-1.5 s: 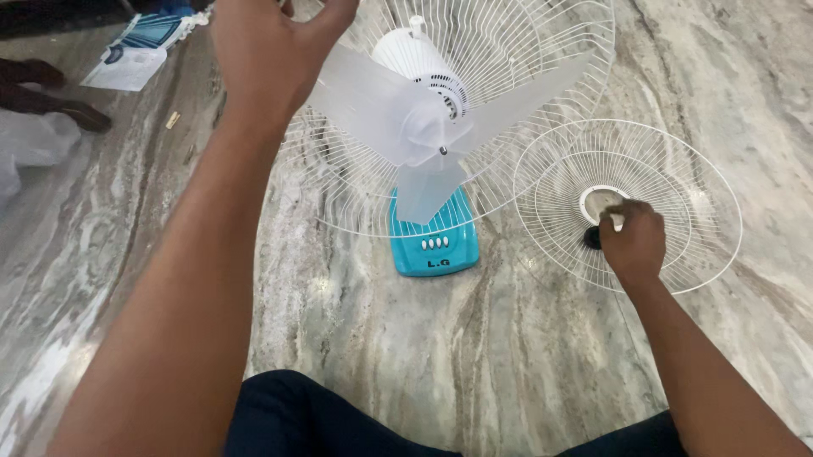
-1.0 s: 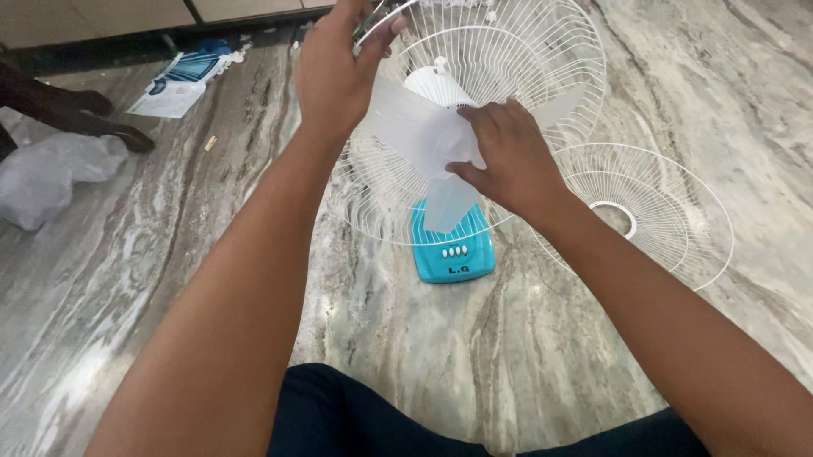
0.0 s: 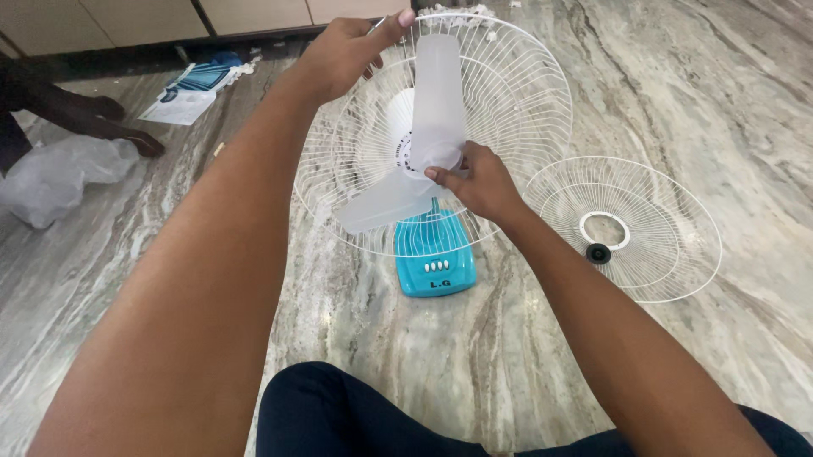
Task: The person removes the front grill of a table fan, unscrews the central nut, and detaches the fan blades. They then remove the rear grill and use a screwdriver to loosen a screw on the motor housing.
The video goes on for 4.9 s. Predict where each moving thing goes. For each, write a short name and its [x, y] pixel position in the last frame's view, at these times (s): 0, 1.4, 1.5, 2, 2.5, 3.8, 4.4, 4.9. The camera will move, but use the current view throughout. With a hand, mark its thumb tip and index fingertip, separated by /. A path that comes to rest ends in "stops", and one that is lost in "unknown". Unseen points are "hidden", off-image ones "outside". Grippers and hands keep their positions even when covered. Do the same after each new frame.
translucent three-blade fan propeller: [432, 163] [434, 168] [435, 169] [436, 167] [489, 219] [614, 217] [608, 221] [608, 221]
table fan with white rear grille and blue base: [417, 140] [425, 137] [425, 138] [426, 137] [429, 139] [434, 130] [428, 133] [403, 141]
small green-handled screwdriver: [376, 25] [377, 29] [378, 29] [380, 31] [378, 28] [374, 21] [367, 51] [465, 176]
left hand: [408, 25]/[384, 57] [412, 24]/[394, 34] [410, 24]/[395, 28] [412, 28]/[396, 28] [416, 24]/[379, 44] [417, 12]/[386, 2] [381, 51]/[367, 51] [473, 95]/[496, 86]
right hand: [430, 176]/[446, 160] [443, 187]/[448, 173] [444, 186]/[448, 173] [444, 185]/[449, 171] [497, 230]/[496, 212] [629, 213]/[629, 215] [531, 193]/[540, 149] [447, 172]/[437, 151]

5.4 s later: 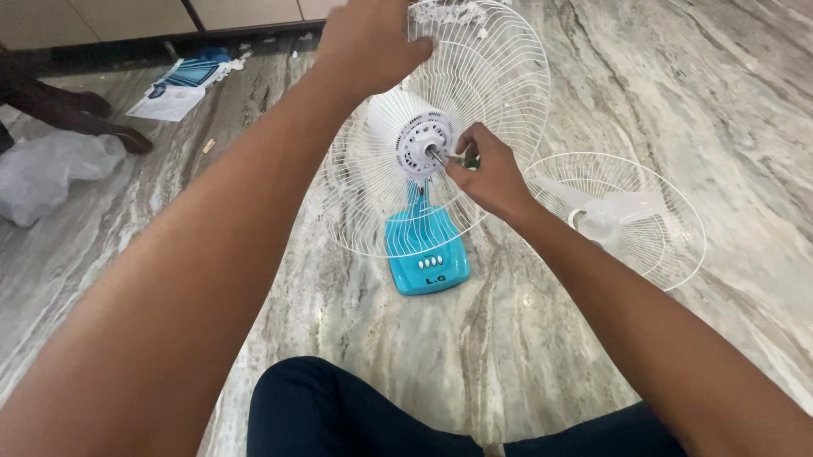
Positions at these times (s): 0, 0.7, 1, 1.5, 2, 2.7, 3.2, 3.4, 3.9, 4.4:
small green-handled screwdriver: [465, 160] [430, 158] [441, 141] [447, 141] [454, 145] [447, 144] [431, 150] [430, 154] [419, 167] hidden
left hand: [434, 39]/outside [423, 50]/[399, 57] [417, 54]/[397, 42] [420, 58]/[399, 38] [419, 56]/[397, 38] [420, 54]/[396, 61] [421, 51]/[397, 57] [421, 54]/[396, 58] [422, 50]/[400, 63] [426, 50]/[402, 63]
right hand: [450, 164]/[463, 150] [421, 160]/[450, 143] [416, 138]/[437, 167] [418, 143]/[435, 169] [418, 142]/[427, 162] [414, 148]/[437, 156] [412, 156]/[443, 149] [412, 158]/[443, 148] [422, 173]/[435, 135] [423, 169]/[422, 142]

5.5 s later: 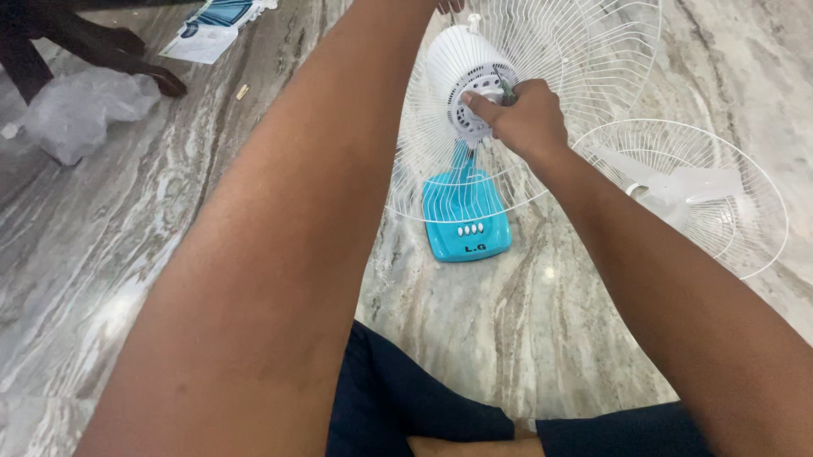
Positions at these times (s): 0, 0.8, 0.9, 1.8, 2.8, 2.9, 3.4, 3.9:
table fan with white rear grille and blue base: [475, 85] [467, 91] [468, 93] [460, 94] [473, 87] stops
small green-handled screwdriver: [506, 90] [485, 106] [481, 106] [468, 115] [469, 120] [477, 117] [516, 100] [504, 96]
white plastic lock nut: [489, 102] [479, 111] [477, 112] [472, 114] [488, 107] stops
left hand: [473, 11]/[450, 18] outside outside outside outside outside stops
right hand: [468, 100]/[496, 118] [458, 125]/[496, 110] [457, 128]/[494, 110] [456, 109]/[489, 103] [475, 126]/[482, 100] [482, 124]/[478, 104] [474, 102]/[507, 109] [467, 111]/[502, 107]

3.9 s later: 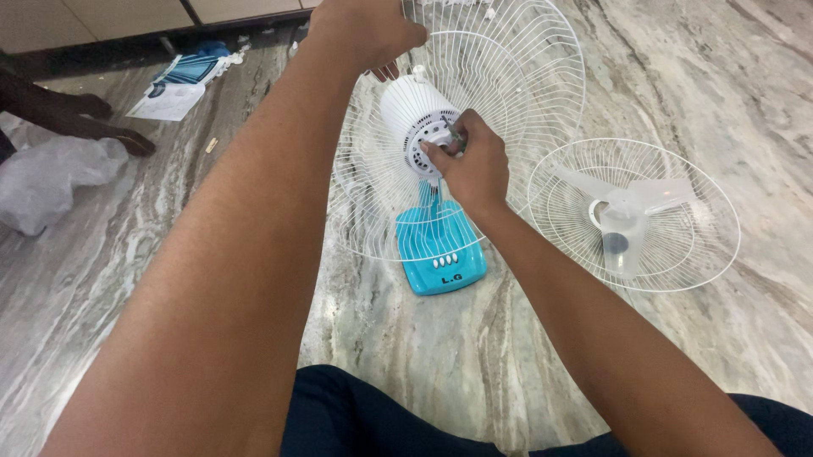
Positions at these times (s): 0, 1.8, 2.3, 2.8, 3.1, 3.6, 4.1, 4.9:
table fan with white rear grille and blue base: [428, 127] [421, 124] [429, 114] [427, 117] [429, 119] [434, 107] stops
small green-handled screwdriver: [455, 135] [423, 173] [474, 159] [473, 156] [453, 167] [477, 159] [463, 159] [469, 159]
white plastic lock nut: [443, 145] [432, 141] [439, 134] [434, 133] [433, 136] [442, 129] stops
left hand: [415, 33]/[399, 32] [431, 18]/outside [448, 181]/[423, 139] [441, 183]/[410, 137] [444, 185]/[408, 129] [450, 197]/[423, 143] [458, 200]/[432, 152] [458, 199]/[432, 150]
right hand: [423, 150]/[454, 144] [425, 171]/[423, 148] [443, 156]/[448, 146] [452, 168]/[446, 124] [448, 171]/[424, 138] [443, 144]/[461, 124] [444, 150]/[455, 114] [443, 148]/[435, 127]

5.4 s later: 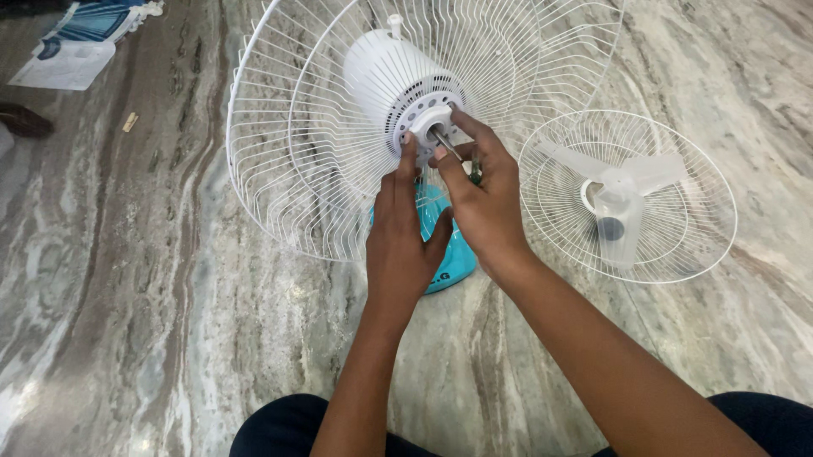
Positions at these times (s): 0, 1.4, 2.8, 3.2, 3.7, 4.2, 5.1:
small green-handled screwdriver: [475, 169] [481, 157] [486, 168] [462, 177] [488, 165] [475, 171] [488, 154]
left hand: [449, 214]/[403, 138] [440, 213]/[415, 150] [437, 212]/[410, 150] [435, 218]/[389, 138] [436, 211]/[403, 142] [436, 213]/[384, 144] [440, 215]/[403, 156]
right hand: [438, 153]/[449, 114] [445, 152]/[451, 104] [453, 178]/[449, 127] [448, 184]/[418, 119] [460, 169]/[455, 138] [452, 172]/[436, 113] [459, 155]/[441, 117]

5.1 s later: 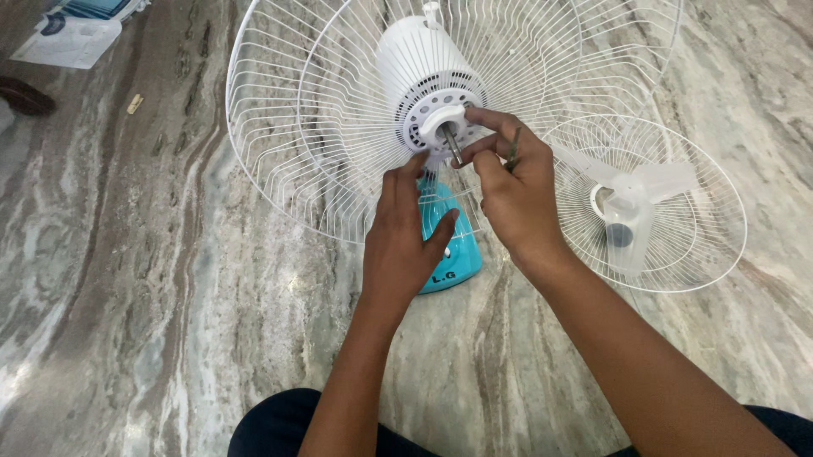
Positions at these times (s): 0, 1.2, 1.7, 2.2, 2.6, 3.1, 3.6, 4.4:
small green-handled screwdriver: [512, 154] [502, 177] [489, 186] [527, 150] [500, 172] [482, 182] [482, 188] [511, 166]
left hand: [457, 213]/[423, 151] [461, 214]/[412, 144] [458, 218]/[410, 131] [463, 215]/[410, 128] [468, 217]/[410, 138] [466, 221]/[414, 143] stops
right hand: [482, 153]/[465, 112] [474, 168]/[472, 116] [476, 183]/[457, 134] [476, 163]/[468, 133] [463, 170]/[472, 116] [470, 173]/[461, 109] [476, 178]/[451, 104] [460, 148]/[460, 135]

